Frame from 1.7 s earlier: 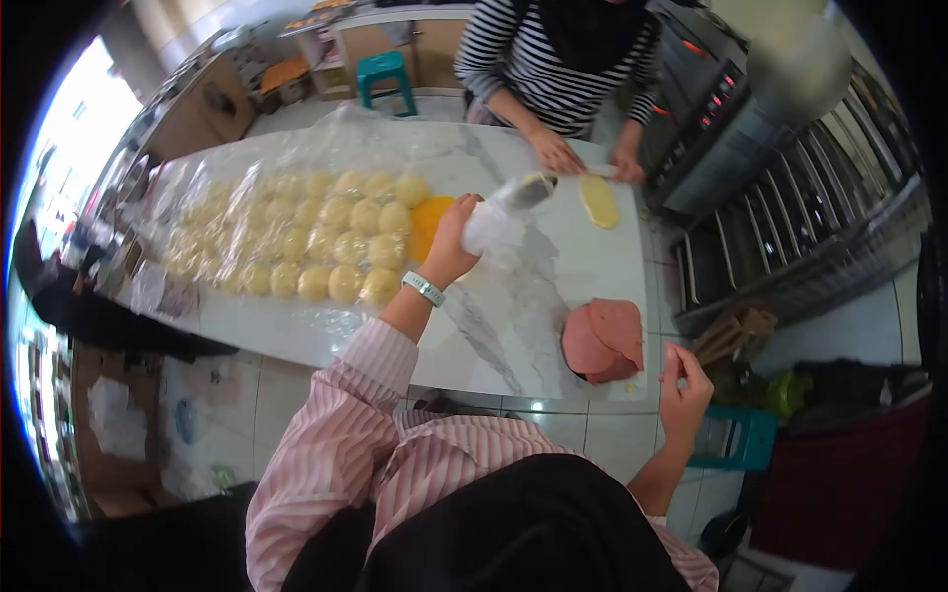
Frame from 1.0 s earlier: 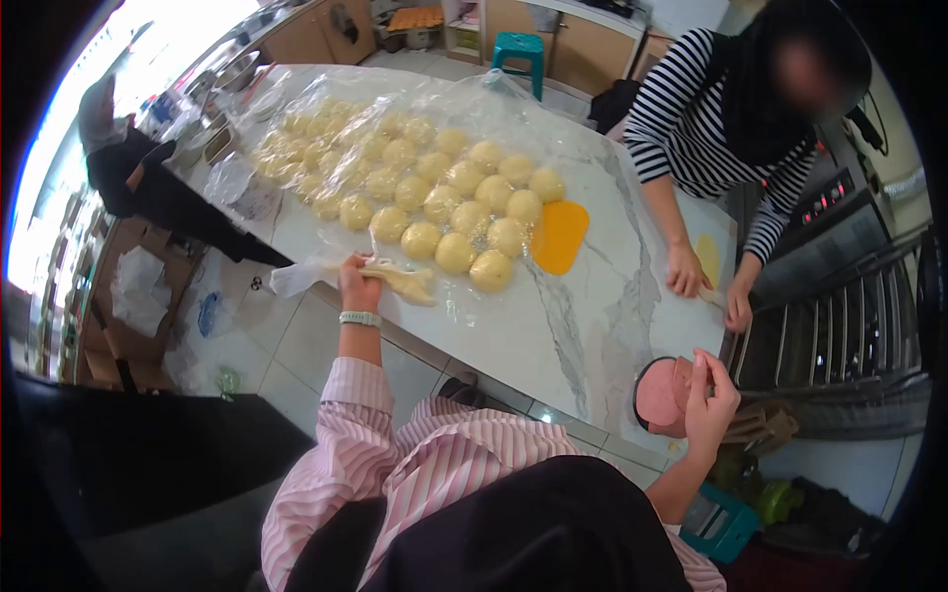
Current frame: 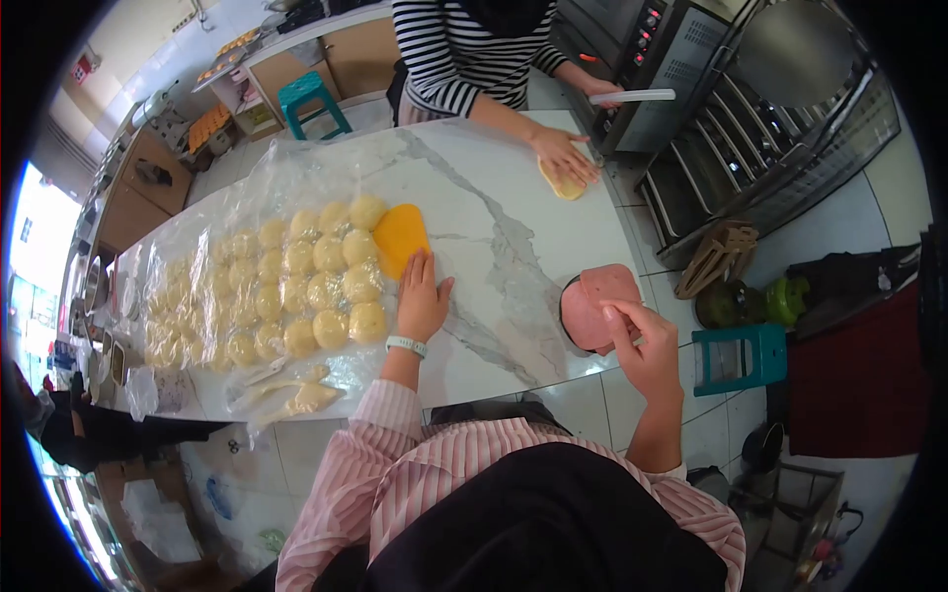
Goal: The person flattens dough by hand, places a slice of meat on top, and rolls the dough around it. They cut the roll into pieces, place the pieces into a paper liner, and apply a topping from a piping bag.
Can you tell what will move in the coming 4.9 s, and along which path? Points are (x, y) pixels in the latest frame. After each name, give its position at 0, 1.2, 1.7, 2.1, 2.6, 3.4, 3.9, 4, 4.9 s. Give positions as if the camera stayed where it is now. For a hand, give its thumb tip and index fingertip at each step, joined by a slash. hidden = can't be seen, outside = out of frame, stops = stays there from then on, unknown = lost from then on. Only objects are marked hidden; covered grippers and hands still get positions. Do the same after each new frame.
flattened dough sheet: (561, 176) (557, 173) (558, 174) (563, 181) (486, 329) (469, 317) stops
left hand: (447, 276)/(430, 255) (453, 336)/(449, 334) (454, 335)/(452, 331) (475, 301)/(454, 285) (479, 323)/(477, 308) (460, 300)/(455, 271) (457, 346)/(448, 314) (464, 363)/(456, 330) (461, 328)/(456, 295)
right hand: (611, 315)/(612, 305) (563, 176)/(571, 169) (546, 158)/(552, 151) (561, 169)/(562, 163) (503, 314)/(499, 305) (470, 291)/(471, 262) (477, 337)/(478, 304) (476, 365)/(472, 330) (474, 327)/(473, 293)

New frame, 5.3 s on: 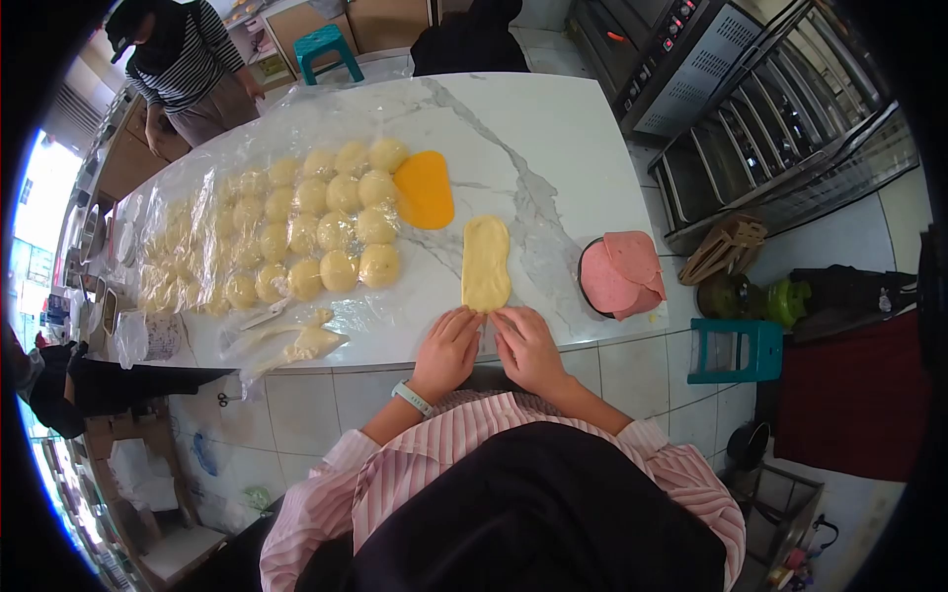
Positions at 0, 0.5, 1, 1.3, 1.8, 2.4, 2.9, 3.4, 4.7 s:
round pink meat slice: hidden hidden hidden hidden (625, 265) (521, 285) (486, 244) (483, 241) (482, 259)
left hand: (477, 336)/(480, 316) (478, 344)/(482, 326) (473, 346)/(477, 322) (477, 348)/(478, 322) (470, 341)/(467, 335) (509, 252)/(501, 228) (475, 217)/(473, 211) (476, 219)/(473, 214) (471, 240)/(480, 223)
right hand: (499, 339)/(495, 313) (490, 343)/(489, 327) (498, 343)/(494, 321) (505, 348)/(503, 325) (641, 243)/(656, 245) (531, 256)/(529, 250) (494, 219)/(495, 214) (495, 223)/(498, 215) (497, 250)/(495, 234)

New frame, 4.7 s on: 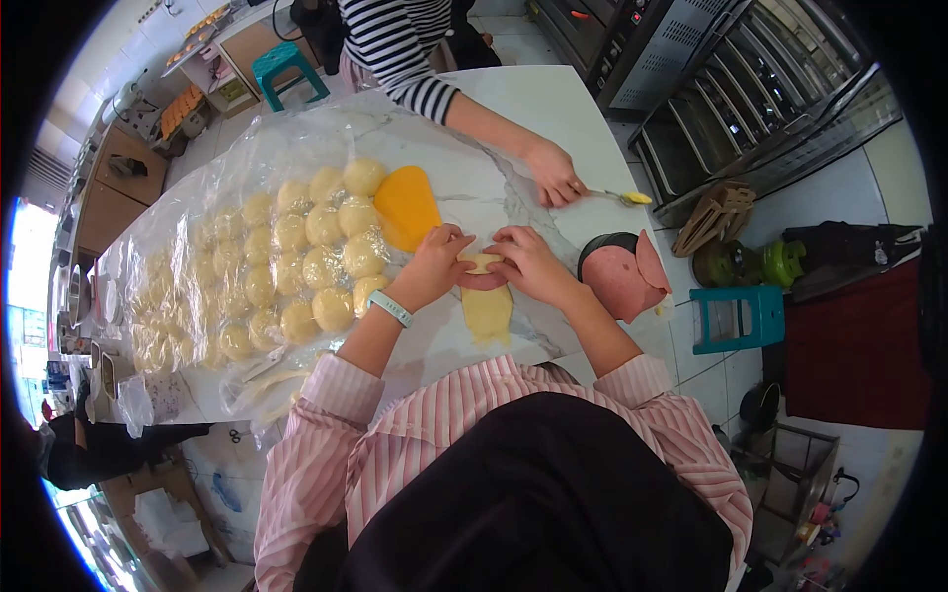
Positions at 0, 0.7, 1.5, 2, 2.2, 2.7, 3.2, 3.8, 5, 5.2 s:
flattened dough sheet: (484, 296) (487, 306) (486, 320) (490, 343) (497, 357) (484, 325) (482, 324) (488, 323) stops
orange dough scraper: (407, 206) (407, 206) (407, 206) (407, 206) (407, 206) (407, 206) (440, 220) (506, 232) (512, 291) (500, 285)
left hand: (466, 260)/(473, 241) (476, 284)/(483, 259) (471, 335)/(472, 312) (482, 356)/(486, 334) (484, 368)/(489, 354) (483, 342)/(478, 313) (479, 345)/(476, 313) (480, 343)/(479, 317) (493, 339)/(493, 310) (493, 340)/(492, 316)
right hand: (495, 267)/(490, 250) (496, 289)/(489, 263) (507, 329)/(511, 321) (509, 355)/(498, 326) (514, 368)/(504, 344) (398, 219)/(431, 177) (436, 240)/(461, 197) (488, 258)/(515, 217) (514, 312)/(529, 270) (499, 301)/(502, 265)

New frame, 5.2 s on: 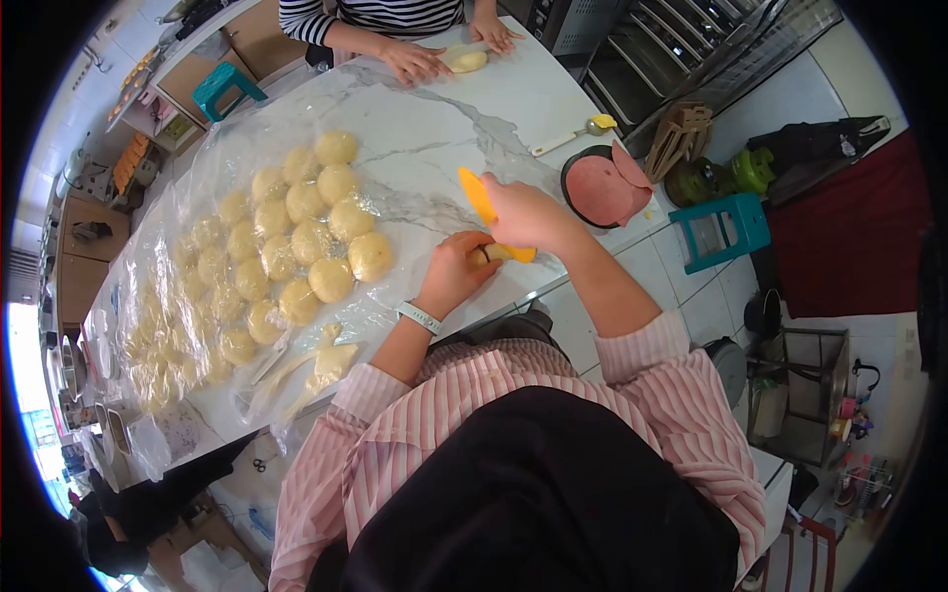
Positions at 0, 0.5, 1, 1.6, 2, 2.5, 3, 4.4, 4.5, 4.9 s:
flattened dough sheet: (493, 255) (480, 262) (464, 268) (451, 278) (481, 258) (466, 266) stops
orange dough scraper: (492, 212) (517, 225) (454, 226) (480, 246) (429, 189) (405, 213) stops
stack of white paper liners: hidden hidden hidden hidden hidden hidden (170, 424) (196, 380) (214, 368) (273, 337)
left hand: (498, 265)/(492, 242) (491, 275)/(483, 243) (467, 281)/(456, 256) (460, 287)/(446, 271) (473, 292)/(456, 253) (263, 409)/(255, 410) (188, 433)/(164, 469) (144, 408)/(164, 369) (149, 401)/(175, 349) (201, 363)/(246, 322)
right hand: (496, 223)/(490, 189) (514, 253)/(530, 218) (463, 238)/(456, 196) (486, 278)/(497, 238) (438, 191)/(438, 169) (443, 199)/(448, 208) (160, 464)/(139, 458) (176, 431)/(153, 388) (210, 435)/(182, 390) (272, 375)/(258, 360)

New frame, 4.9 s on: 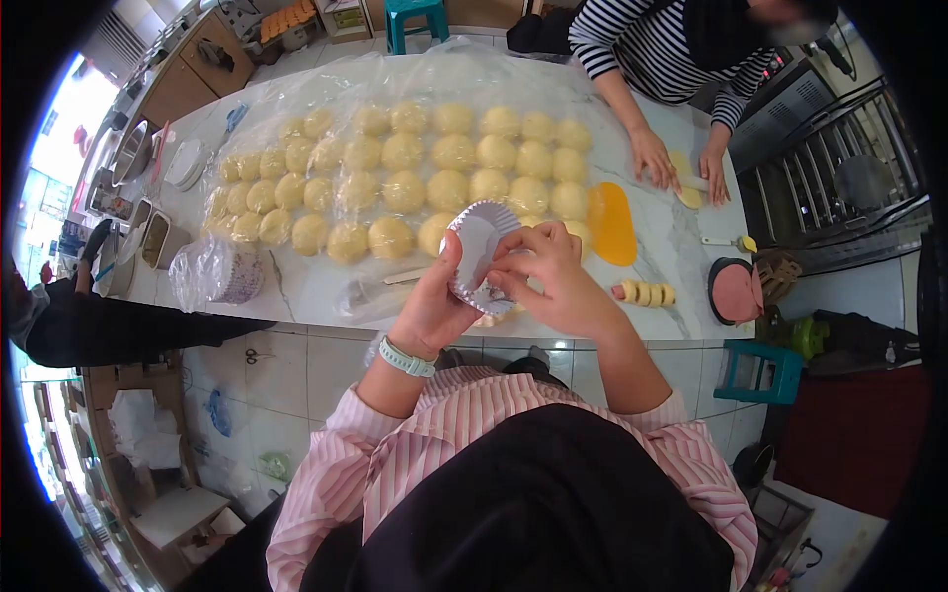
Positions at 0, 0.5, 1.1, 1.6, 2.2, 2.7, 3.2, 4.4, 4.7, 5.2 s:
stack of white paper liners: (483, 255) (529, 222) (514, 221) stops
single fluted paper liner: hidden (669, 232) (593, 335) (593, 321) (611, 321) (605, 320) (621, 315) (628, 313) (622, 312) (617, 314)
dough and meat roll piece: (625, 292) (625, 292) (624, 293) (591, 310) (584, 315) (581, 314) (596, 316) hidden hidden hidden
dough and meat roll piece: (643, 293) (643, 293) (643, 293) (643, 293) (642, 282) (584, 294) (580, 288) stops
dough and meat roll piece: (656, 295) (656, 295) (656, 295) (656, 295) (656, 295) (656, 295) (656, 295) (617, 325) (616, 323) (607, 322)
dough and meat roll piece: (668, 295) (668, 295) (668, 295) (668, 295) (668, 295) (668, 295) hidden (666, 297) (672, 295) (614, 309)
left hand: (436, 230)/(496, 226) (548, 208)/(536, 194) (569, 315)/(563, 309) (572, 320)/(568, 304) (588, 332)/(590, 301) (591, 326)/(581, 313) (604, 329)/(602, 295) (612, 324)/(619, 301) (613, 329)/(616, 302) (613, 331)/(610, 298)
right hand: (498, 288)/(495, 267) (684, 218)/(671, 219) (628, 308)/(623, 280) (595, 320)/(593, 306) (658, 296)/(657, 280) (607, 313)/(612, 300) (656, 306)/(651, 284) (664, 307)/(668, 290) (670, 308)/(673, 291) (624, 319)/(621, 301)

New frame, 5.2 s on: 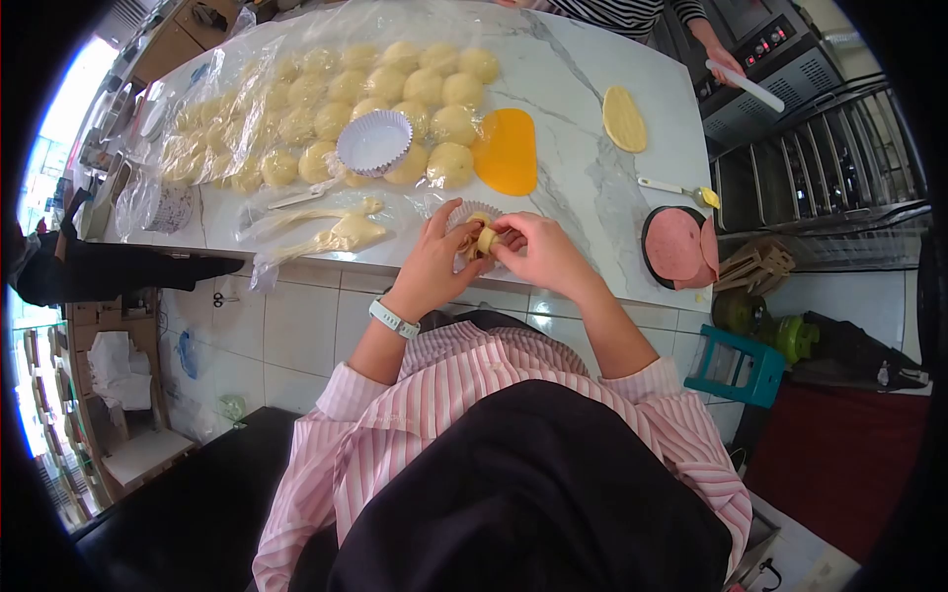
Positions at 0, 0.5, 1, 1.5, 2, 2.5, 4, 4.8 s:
piping bag of cream topping: (345, 234) (345, 234) (345, 234) (345, 234) (345, 234) (347, 237) (524, 158) (481, 183)
left hand: (480, 264)/(477, 225) (478, 263)/(475, 227) (477, 254)/(469, 217) (498, 249)/(498, 229) (451, 228)/(432, 205) (284, 272)/(280, 248) (571, 124)/(524, 72) (486, 273)/(449, 205)
right hand: (494, 251)/(496, 230) (507, 243)/(500, 221) (510, 245)/(506, 206) (517, 241)/(516, 215) (519, 226)/(517, 218) (513, 193)/(514, 183) (536, 119)/(522, 145) (497, 130)/(489, 170)

